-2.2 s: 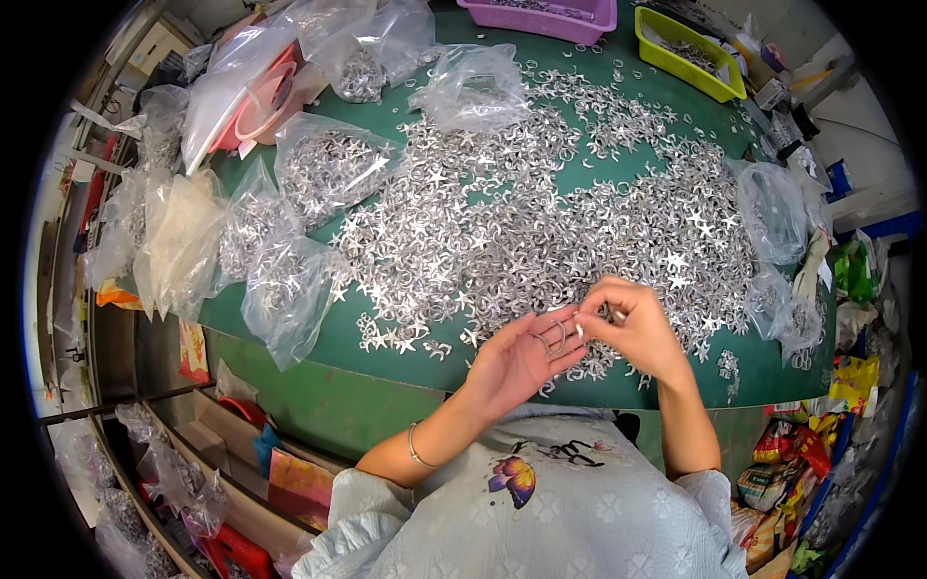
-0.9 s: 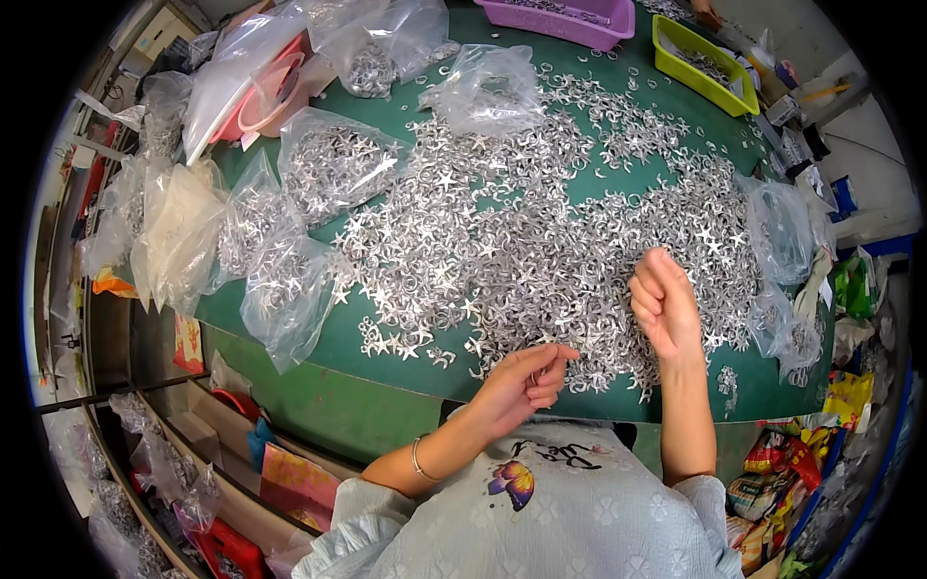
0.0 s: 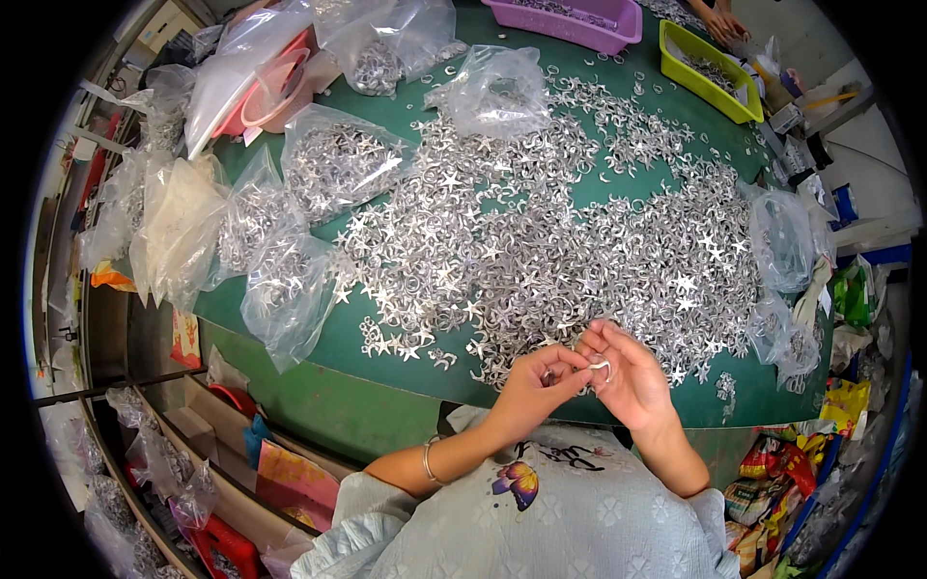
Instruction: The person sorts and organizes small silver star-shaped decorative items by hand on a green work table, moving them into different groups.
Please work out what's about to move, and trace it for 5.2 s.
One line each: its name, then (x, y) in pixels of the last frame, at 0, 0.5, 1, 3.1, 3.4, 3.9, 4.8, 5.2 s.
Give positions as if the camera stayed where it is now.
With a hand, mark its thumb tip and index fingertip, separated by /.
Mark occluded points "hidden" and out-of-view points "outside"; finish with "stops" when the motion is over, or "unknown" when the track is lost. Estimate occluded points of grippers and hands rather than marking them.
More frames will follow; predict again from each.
small bunch of silver rings: (552, 378) (533, 378) (539, 383) hidden hidden hidden hidden hidden
left hand: (587, 374)/(585, 371) (563, 364)/(573, 353) (566, 375)/(575, 365) (649, 362)/(632, 401) (646, 360)/(633, 398) (638, 338)/(644, 370) (641, 334)/(650, 360) (642, 332)/(649, 359)
right hand: (609, 329)/(592, 328) (612, 313)/(606, 311) (597, 302)/(596, 298) (588, 287)/(592, 285) (595, 284)/(595, 282) (681, 242)/(679, 268) (576, 221)/(571, 213) (544, 185)/(546, 185)

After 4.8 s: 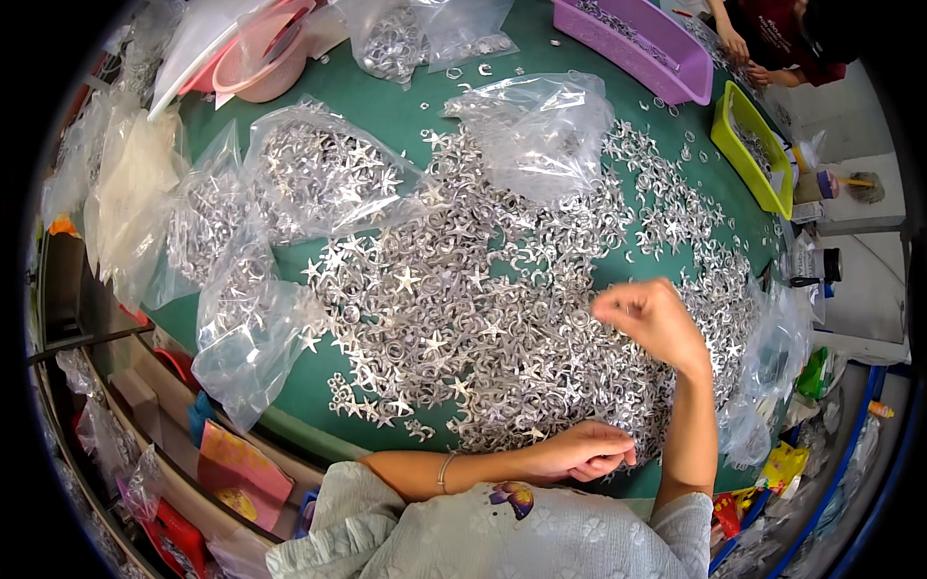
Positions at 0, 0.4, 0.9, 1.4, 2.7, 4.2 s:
right hand: (595, 310)/(592, 297) (569, 254)/(572, 254) (571, 233)/(571, 228) (633, 226)/(612, 223) (706, 323)/(710, 326) (694, 422)/(692, 411)

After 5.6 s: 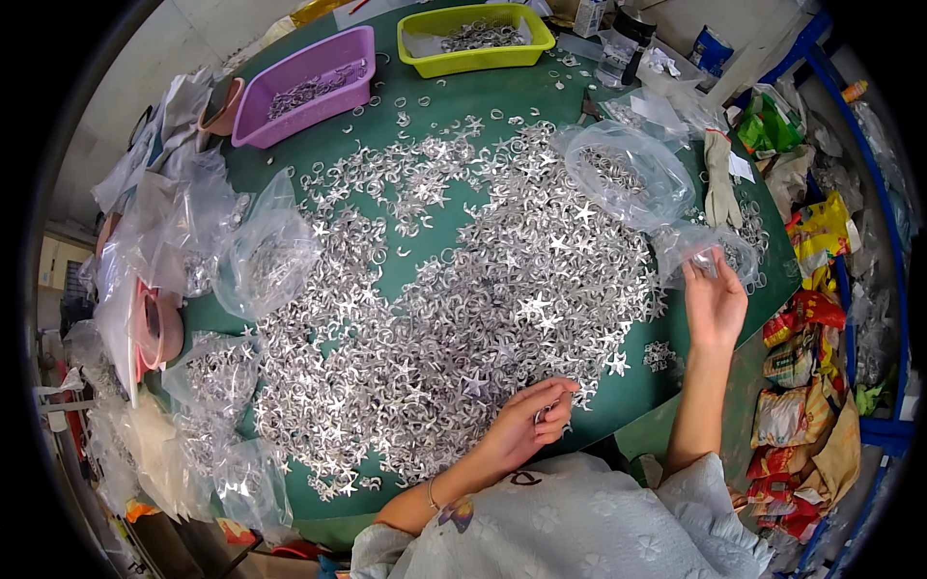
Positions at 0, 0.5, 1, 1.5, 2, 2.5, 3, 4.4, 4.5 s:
left hand: (556, 388)/(574, 390) (559, 392)/(581, 392) (570, 401)/(589, 404) (575, 398)/(594, 401) (600, 418)/(614, 416) (597, 435)/(610, 430) (591, 441)/(604, 436) (575, 447)/(589, 443) (575, 444)/(588, 442)
right hand: (716, 263)/(708, 247) (639, 287)/(668, 253) (449, 249)/(449, 225) (438, 270)/(466, 255) (435, 281)/(458, 260) (443, 272)/(461, 249) (439, 284)/(453, 264) (538, 385)/(532, 379) (541, 367)/(537, 361)

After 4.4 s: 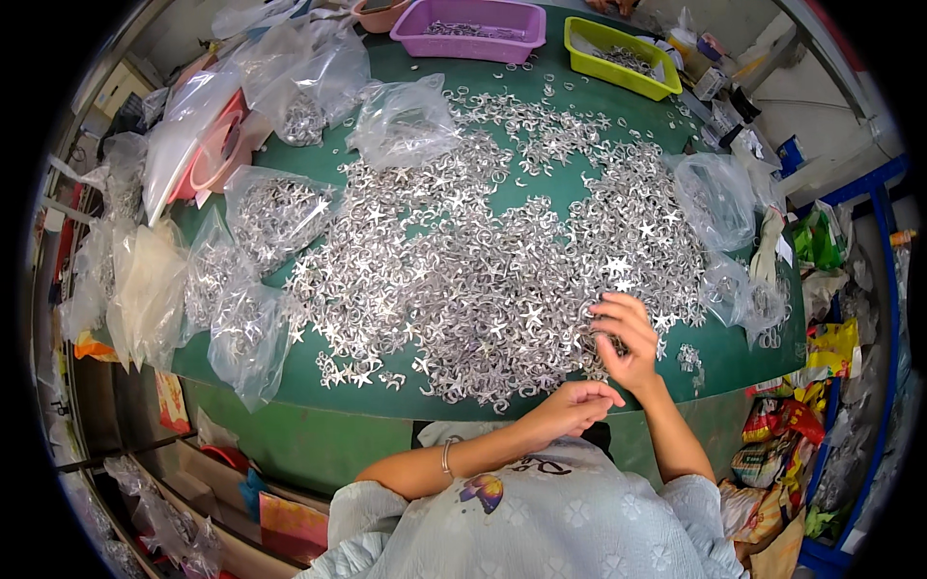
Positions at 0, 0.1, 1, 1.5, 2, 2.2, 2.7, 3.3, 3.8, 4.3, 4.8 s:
left hand: (611, 402)/(621, 406) (611, 400)/(620, 405) (597, 372)/(613, 376) (591, 366)/(605, 385) (581, 352)/(605, 365) (572, 337)/(602, 349) (583, 357)/(584, 383) (579, 352)/(592, 373) (580, 343)/(600, 353) (581, 354)/(599, 371) (586, 352)/(606, 360)
right hand: (601, 331)/(600, 322) (611, 314)/(611, 307) (634, 331)/(628, 327) (625, 317)/(628, 305) (621, 305)/(624, 301) (604, 343)/(608, 336) (595, 325)/(608, 324) (595, 328)/(601, 320) (612, 330)/(616, 324) (562, 280)/(572, 281) (627, 289)/(623, 281)

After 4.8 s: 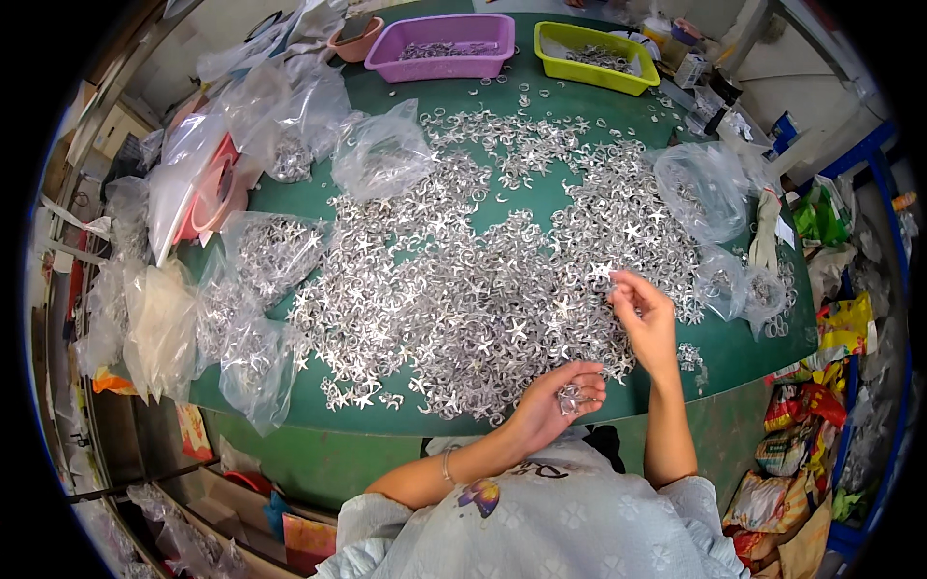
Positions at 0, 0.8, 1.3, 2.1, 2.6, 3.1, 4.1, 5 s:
clear plastic bag of silver pieces with rolled rim: (702, 191) (702, 191) (702, 191) (702, 191) (702, 191) (703, 173) (732, 200) (732, 200)
small bunch of silver rings: (571, 398) (567, 398) (555, 385) (261, 374) hidden hidden hidden hidden
handful of silver stars and crescents: hidden hidden hidden hidden hidden (673, 152) (673, 152) (651, 159)
left hand: (577, 361)/(599, 367) (573, 368)/(595, 367) (549, 345)/(587, 347) (240, 364)/(241, 359) (324, 364)/(318, 349) (522, 285)/(527, 261) (626, 178)/(626, 159) (649, 181)/(616, 172)
right hand: (614, 293)/(610, 286) (726, 283)/(724, 277) (707, 292)/(713, 268) (680, 281)/(683, 258) (668, 237)/(683, 208) (727, 179)/(728, 181) (668, 216)/(683, 193) (649, 183)/(639, 198)

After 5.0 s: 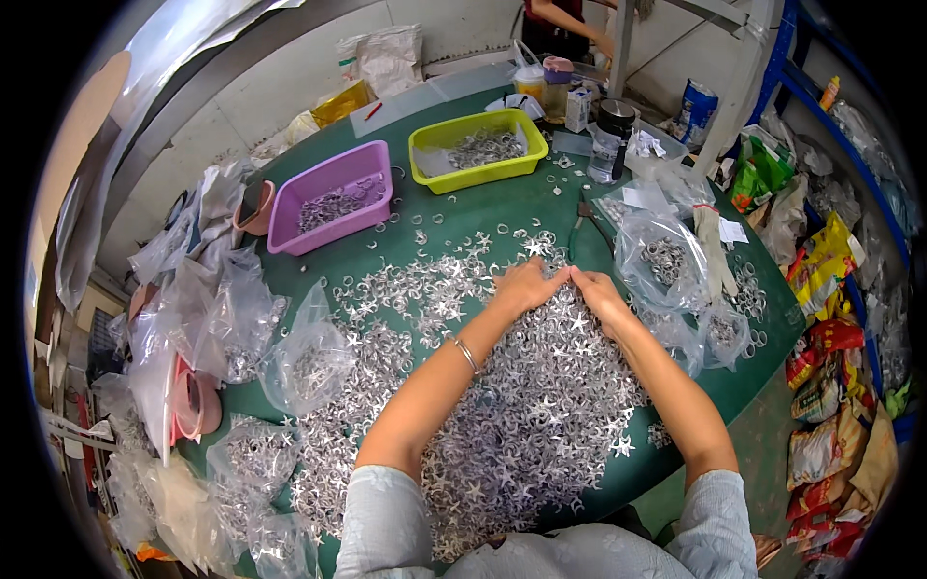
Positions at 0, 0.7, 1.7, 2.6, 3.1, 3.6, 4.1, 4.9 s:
handful of silver stars and crescents: (558, 265) (545, 285) (512, 415) (507, 469) hidden hidden hidden hidden
left hand: (571, 271)/(538, 267) (555, 300)/(520, 285) (525, 422)/(509, 382) (484, 482)/(478, 461) (505, 489)/(496, 463) (473, 508)/(473, 491) (514, 505)/(519, 483) (526, 527)/(537, 514)
right hand: (572, 270)/(569, 284) (561, 275)/(554, 283) (535, 399)/(527, 389) (539, 489)/(526, 470) (543, 472)/(535, 455) (584, 459)/(583, 446) (616, 440)/(613, 425) (594, 447)/(594, 443)

